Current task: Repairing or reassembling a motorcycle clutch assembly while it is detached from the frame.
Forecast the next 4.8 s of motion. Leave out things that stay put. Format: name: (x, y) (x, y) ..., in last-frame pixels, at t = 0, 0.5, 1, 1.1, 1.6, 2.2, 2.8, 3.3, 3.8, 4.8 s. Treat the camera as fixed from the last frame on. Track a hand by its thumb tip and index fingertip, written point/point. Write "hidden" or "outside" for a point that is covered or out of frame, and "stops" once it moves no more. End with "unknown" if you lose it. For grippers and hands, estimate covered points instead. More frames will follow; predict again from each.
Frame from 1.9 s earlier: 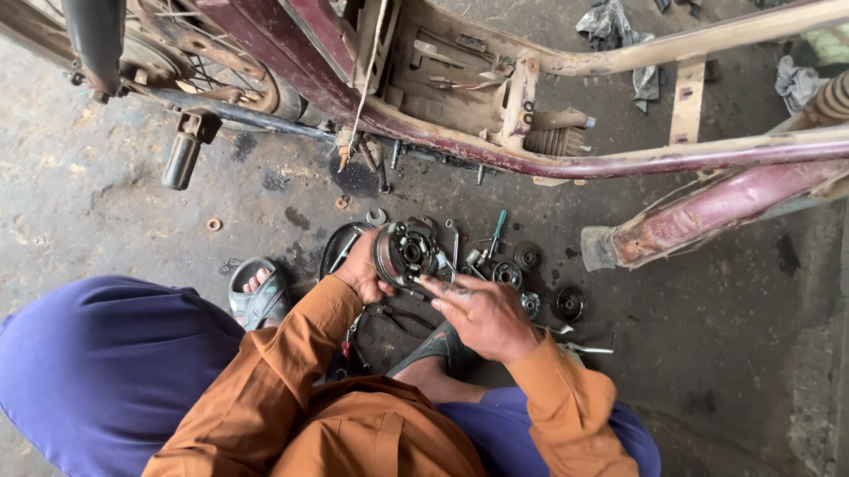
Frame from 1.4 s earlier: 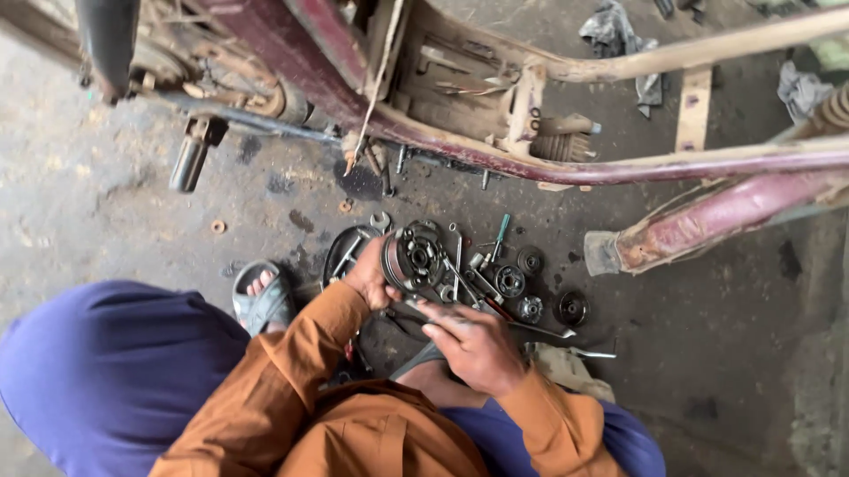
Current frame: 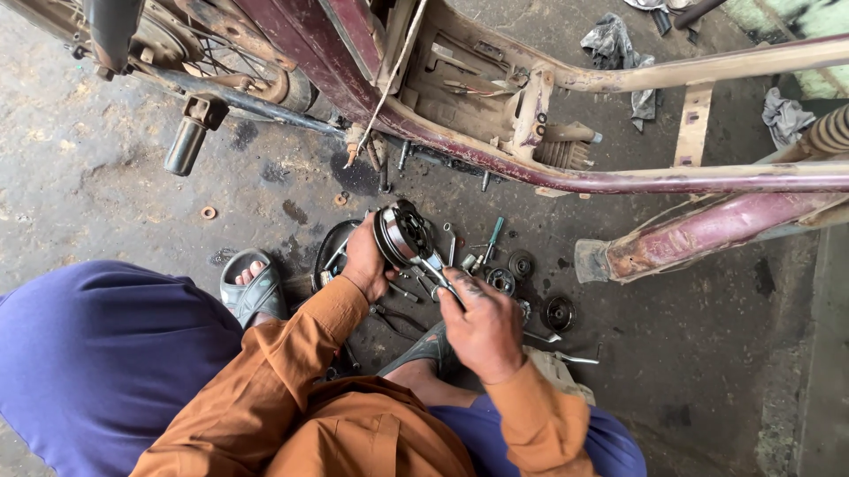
flat screwdriver with dark handle: (444, 282) (454, 271) (450, 286) (451, 284) (438, 273) (438, 274) (429, 277) (442, 271) (441, 262) (449, 288)
left hand: (375, 213)/(398, 230) (371, 211)/(395, 218) (372, 209)/(393, 217) (369, 207)/(389, 213) (361, 205)/(381, 209) stops
right hand: (443, 289)/(446, 271) (450, 286)/(453, 267) (445, 289)/(452, 266) (445, 288)/(451, 267) (437, 284)/(445, 260) (445, 285)/(441, 264) (424, 287)/(427, 263) (442, 289)/(446, 267) (428, 252)/(437, 249) (440, 282)/(443, 261)

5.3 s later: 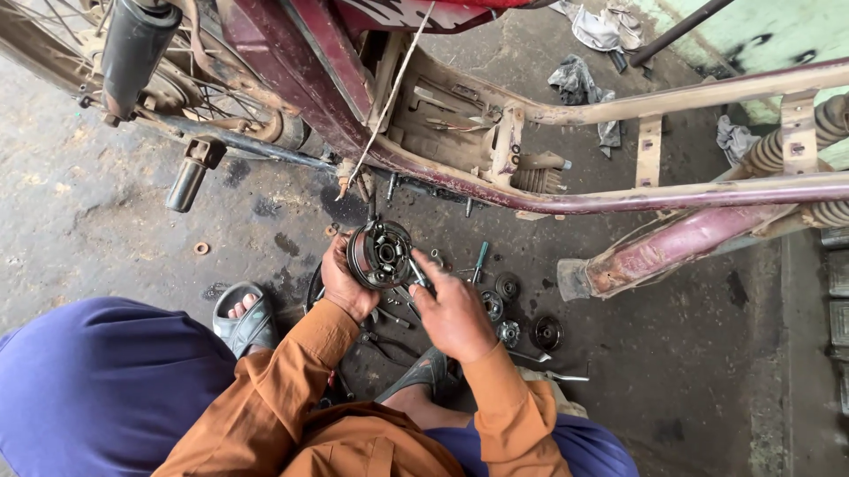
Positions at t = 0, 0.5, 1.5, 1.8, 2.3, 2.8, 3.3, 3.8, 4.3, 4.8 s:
round metal clutch assembly: (381, 254) (387, 259) (393, 254) (390, 252) (395, 252) (391, 263) (398, 274) stops
flat screwdriver with dark handle: (422, 278) (419, 278) (567, 163) (551, 155) (550, 161) (546, 166) (451, 286) (440, 290) stops
left hand: (346, 232)/(364, 229) (358, 234)/(368, 233) (362, 232)/(371, 232) (357, 227)/(371, 228) (365, 228)/(385, 226) (364, 240)/(373, 242) (377, 240)/(388, 242) (380, 243)/(396, 250) stops
right hand: (413, 290)/(420, 250) (410, 287)/(414, 256) (561, 171)/(569, 140) (547, 164)/(543, 140) (547, 174)/(542, 142) (545, 187)/(550, 156) (450, 296)/(453, 277) (445, 291)/(447, 308) (441, 298)/(437, 303) (431, 296)/(434, 285)

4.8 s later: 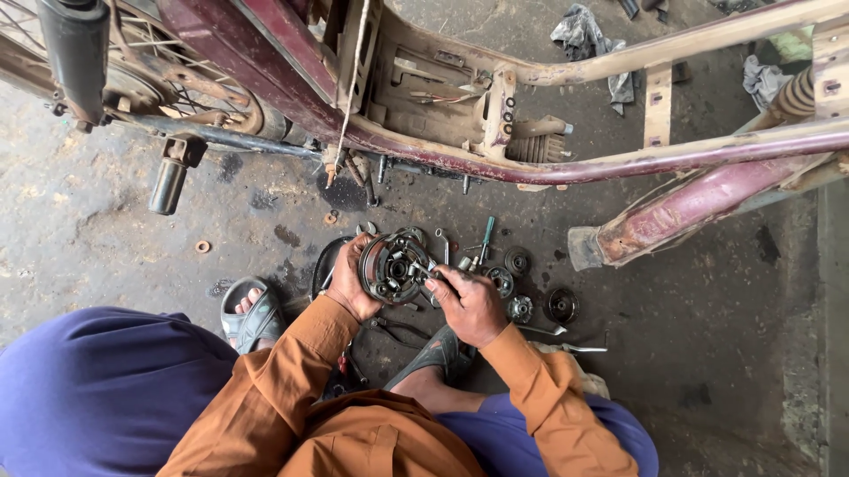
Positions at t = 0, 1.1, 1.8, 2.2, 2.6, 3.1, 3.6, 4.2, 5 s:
round metal clutch assembly: (394, 268) (399, 275) (415, 277) (398, 253) (399, 252) (401, 252) (397, 253) (392, 253) (384, 253)
flat screwdriver with dark handle: (434, 277) (450, 262) (468, 245) (437, 282) (437, 291) (426, 282) (420, 277) (412, 275) (405, 276)
left hand: (373, 235)/(394, 241) (372, 236)/(392, 233) (402, 235)/(422, 247) (372, 218)/(395, 223) (380, 221)/(398, 223) (382, 223)/(395, 222) (373, 223)/(385, 225) (366, 224)/(380, 226) (357, 224)/(376, 228)
right hand: (428, 283)/(432, 271) (443, 273)/(440, 262) (455, 259)/(453, 247) (438, 287)/(426, 289) (439, 284)/(426, 300) (426, 287)/(422, 301) (417, 286)/(424, 277) (406, 281)/(410, 301) (409, 278)/(399, 300)

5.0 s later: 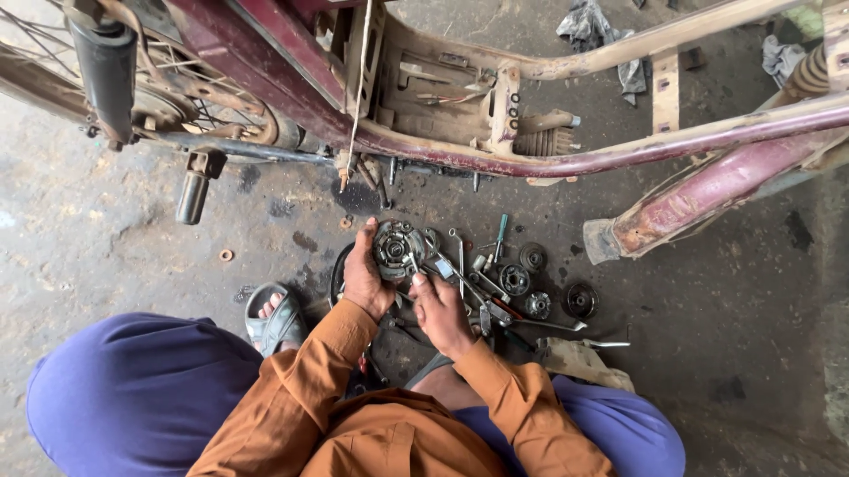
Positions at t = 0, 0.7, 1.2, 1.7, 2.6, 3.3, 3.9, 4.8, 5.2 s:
round metal clutch assembly: (397, 249) (417, 249) (422, 277) (406, 249) (408, 248) (400, 246) (409, 251) (400, 243) (401, 243)
flat screwdriver with dark handle: (418, 272) (458, 265) (477, 258) (436, 300) (426, 297) (414, 274) (462, 265) (438, 304) (439, 302)
left hand: (369, 222)/(387, 225) (382, 223)/(407, 218) (414, 232)/(434, 247) (387, 221)/(403, 219) (390, 223)/(402, 214) (377, 221)/(392, 222) (387, 225)/(399, 225) (373, 217)/(392, 215) (378, 216)/(394, 215)
right hand: (422, 273)/(413, 296) (440, 269)/(440, 263) (465, 256)/(460, 257) (435, 289)/(422, 304) (428, 283)/(411, 298) (411, 284)/(419, 275) (437, 264)/(440, 258) (421, 292)/(419, 289) (422, 293)/(423, 287)

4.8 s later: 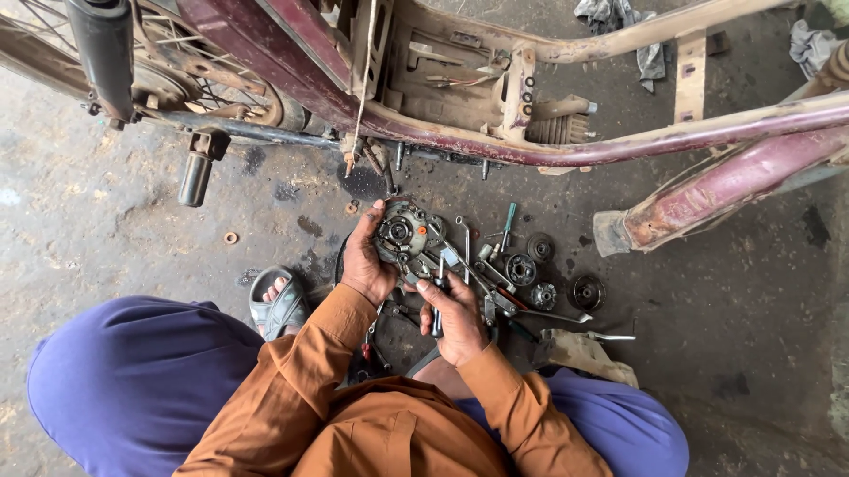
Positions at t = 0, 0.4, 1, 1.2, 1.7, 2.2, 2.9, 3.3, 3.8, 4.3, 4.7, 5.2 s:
round metal clutch assembly: (401, 232) (402, 232) (399, 233) (402, 236) (406, 240) (408, 242) (410, 239) (406, 240) (407, 236) (419, 245) (429, 259) (432, 261)
flat screwdriver with dark handle: (439, 294) (440, 292) (461, 276) (468, 276) (476, 270) (490, 261) (514, 179) (523, 166) (539, 179) (478, 245) (466, 244) (470, 242)
curved clutch shoe with spring: (419, 270) (417, 271) (436, 258) (442, 258) (449, 255) (477, 228) (516, 147) (517, 138) (513, 145) (508, 137) stops
left hand: (373, 205)/(393, 203) (378, 204)/(395, 203) (376, 205)/(394, 205) (380, 207)/(398, 209) (386, 213)/(401, 213) (386, 214)/(399, 211) (386, 214)/(398, 208) (386, 211)/(401, 212) (384, 209)/(397, 206) (400, 207)/(420, 217) (419, 219)/(436, 225) (417, 221)/(435, 230)
right hand: (422, 282)/(421, 279) (424, 283)/(425, 277) (439, 276)/(443, 266) (449, 271)/(454, 260) (460, 264)/(464, 250) (473, 254)/(485, 243) (502, 176)/(516, 170) (510, 167)/(524, 151) (519, 173)/(545, 152) (451, 236)/(455, 221) (441, 244)/(449, 229) (445, 243)/(447, 234)

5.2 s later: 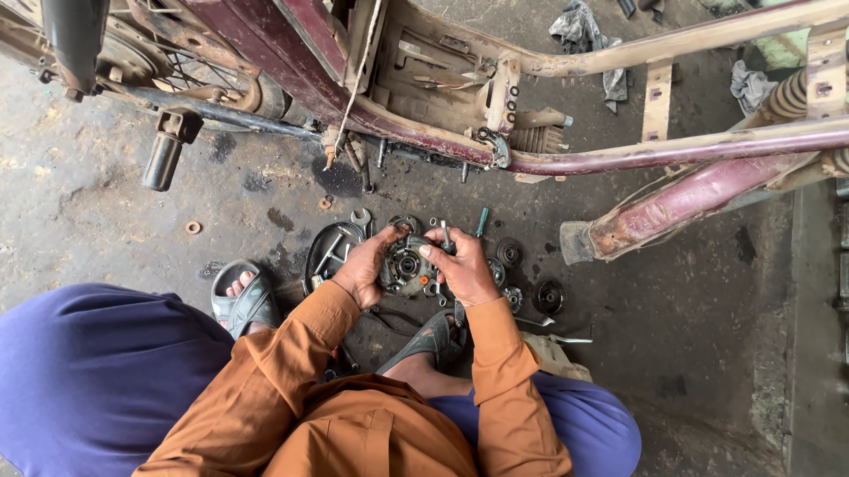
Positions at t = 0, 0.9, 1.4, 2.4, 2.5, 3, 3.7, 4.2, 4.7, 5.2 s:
round metal clutch assembly: (409, 265) (391, 248) (382, 244) (384, 233) (385, 233) (384, 235) (381, 238) (377, 233) (378, 236) (431, 247)
flat screwdriver with dark handle: (447, 248) (445, 289) (456, 271) (393, 148) (400, 146) (410, 145) (409, 216) (408, 266) (426, 292) (469, 283)
curved clutch shoe with spring: (421, 244) (432, 253) (437, 237) (388, 143) (391, 136) (398, 124) (386, 121) stops
left hand: (395, 224)/(413, 234) (376, 214)/(388, 217) (361, 212)/(377, 215) (358, 202)/(374, 200) (359, 202)/(374, 201) (355, 204)/(373, 202) (350, 203)/(370, 202) (348, 198)/(367, 203) (347, 206)/(371, 205) (369, 212)/(413, 224)
right hand: (423, 248)/(425, 238) (438, 257)/(436, 257) (451, 246)/(444, 243) (377, 150)/(396, 109) (381, 144)/(399, 109) (383, 145)/(411, 101) (415, 249)/(387, 214) (402, 291)/(376, 258) (408, 263)/(401, 254) (463, 242)/(451, 237)

